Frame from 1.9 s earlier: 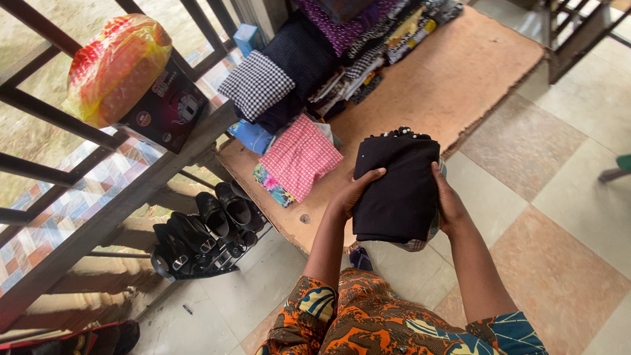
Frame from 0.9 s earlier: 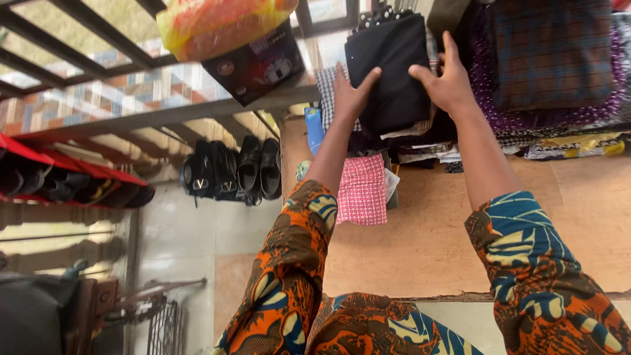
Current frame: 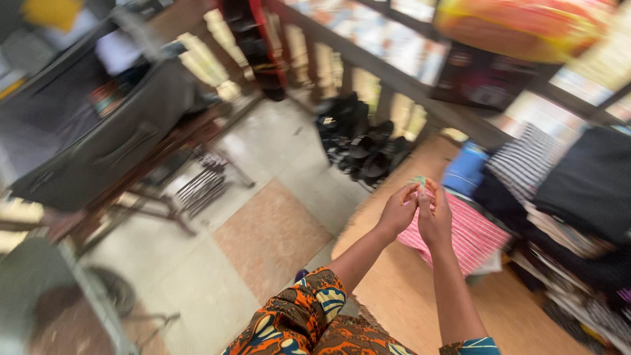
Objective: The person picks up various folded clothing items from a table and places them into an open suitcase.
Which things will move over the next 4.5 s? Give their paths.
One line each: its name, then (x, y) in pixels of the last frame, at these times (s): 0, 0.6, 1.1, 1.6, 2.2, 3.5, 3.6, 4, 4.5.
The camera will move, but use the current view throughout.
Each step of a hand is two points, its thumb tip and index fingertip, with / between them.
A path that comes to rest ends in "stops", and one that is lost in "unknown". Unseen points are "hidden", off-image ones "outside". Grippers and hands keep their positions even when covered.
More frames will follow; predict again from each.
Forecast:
folded white garment: hidden (168, 30) (168, 30) (168, 30) (168, 30) (183, 68) (178, 72) (160, 64) (214, 81)
left hand: (421, 194)/(420, 183) (220, 188)/(226, 180) (134, 176)/(138, 166) (85, 125)/(85, 116) (87, 75)/(96, 73) (112, 46)/(124, 53) (98, 51)/(112, 52) (89, 56)/(93, 50) (93, 71)/(117, 66)
right hand: (421, 190)/(425, 180) (209, 192)/(214, 185) (118, 180)/(122, 169) (71, 119)/(70, 115) (101, 64)/(100, 59) (142, 44)/(155, 51) (139, 39)/(154, 46) (118, 46)/(128, 54) (141, 71)/(164, 65)

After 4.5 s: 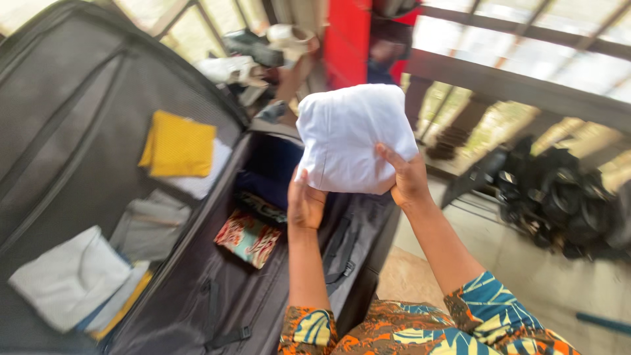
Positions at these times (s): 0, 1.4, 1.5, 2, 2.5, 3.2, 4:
folded white garment: (353, 138) outside outside outside outside outside outside
left hand: (303, 171)/(311, 156) outside outside outside outside outside outside
right hand: (378, 149)/(382, 133) outside outside outside outside outside outside

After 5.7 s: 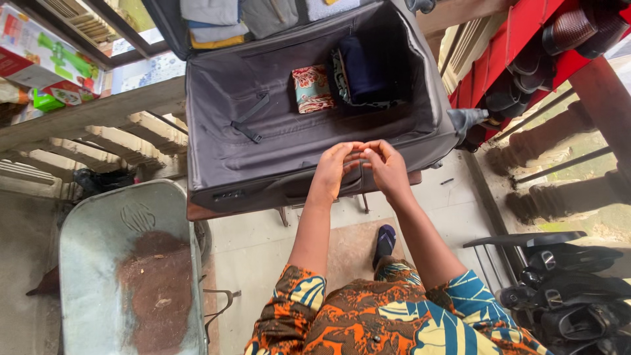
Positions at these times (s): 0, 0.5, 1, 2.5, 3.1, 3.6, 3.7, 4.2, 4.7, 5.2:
folded navy garment with beaded trim: (369, 69) (369, 69) (362, 53) (399, 83) (546, 285) outside outside outside outside outside
left hand: (348, 144)/(360, 145) (358, 90)/(355, 98) (370, 52)/(361, 54) (372, 78)/(383, 79) (539, 237)/(540, 241) outside outside outside outside outside
right hand: (366, 149)/(361, 147) (377, 105)/(380, 95) (398, 88)/(400, 83) (419, 103)/(423, 94) (550, 318)/(556, 300) outside outside outside outside outside

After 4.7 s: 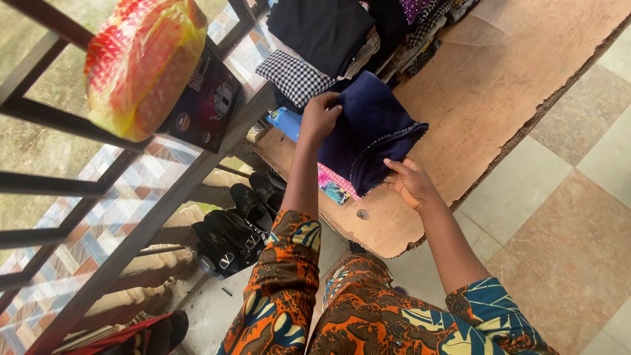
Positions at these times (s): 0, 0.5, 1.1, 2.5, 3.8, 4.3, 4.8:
folded navy garment with beaded trim: (370, 133) (359, 135) (384, 130) stops
left hand: (340, 106)/(341, 95) (355, 128)/(338, 104) (343, 187)/(322, 180) outside outside outside outside
right hand: (388, 161)/(384, 156) (378, 152)/(376, 147) (366, 177)/(361, 180) outside outside outside outside

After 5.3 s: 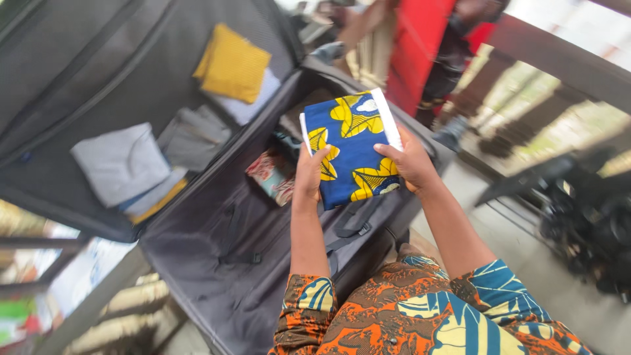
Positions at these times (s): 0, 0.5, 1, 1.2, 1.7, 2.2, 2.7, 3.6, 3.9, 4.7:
folded blue and yellow print fabric: (352, 148) (493, 215) outside outside outside outside outside outside outside hidden
left hand: (328, 147)/(323, 134) (455, 190)/(459, 177) outside outside outside outside outside outside outside (560, 329)/(556, 314)
right hand: (375, 148)/(376, 124) (508, 226)/(519, 207) outside outside outside outside outside outside outside (575, 334)/(557, 321)

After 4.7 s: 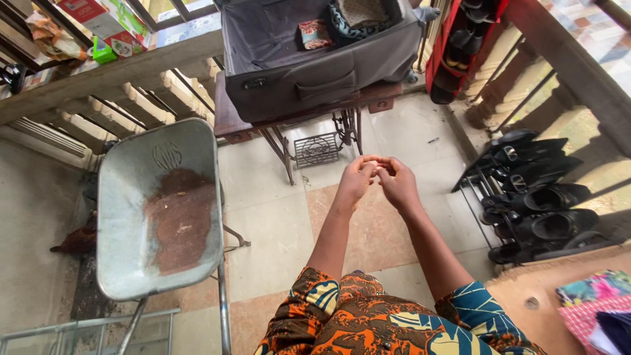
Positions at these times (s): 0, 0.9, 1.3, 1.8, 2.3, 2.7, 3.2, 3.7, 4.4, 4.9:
folded white cloth with grey dots: (361, 11) (361, 11) (361, 11) (361, 11) (361, 11) (318, 6) (322, 3) outside (391, 88) (446, 267)
left hand: (373, 163)/(379, 159) (275, 86)/(282, 84) (278, 36)/(285, 36) (283, 8)/(289, 10) outside outside outside outside (363, 29)/(375, 38) (439, 228)/(447, 236)
right hand: (379, 168)/(376, 162) (282, 87)/(280, 86) (289, 33)/(285, 31) (295, 10)/(294, 10) outside/(308, 10) outside outside outside (386, 65)/(400, 66) (436, 294)/(454, 295)

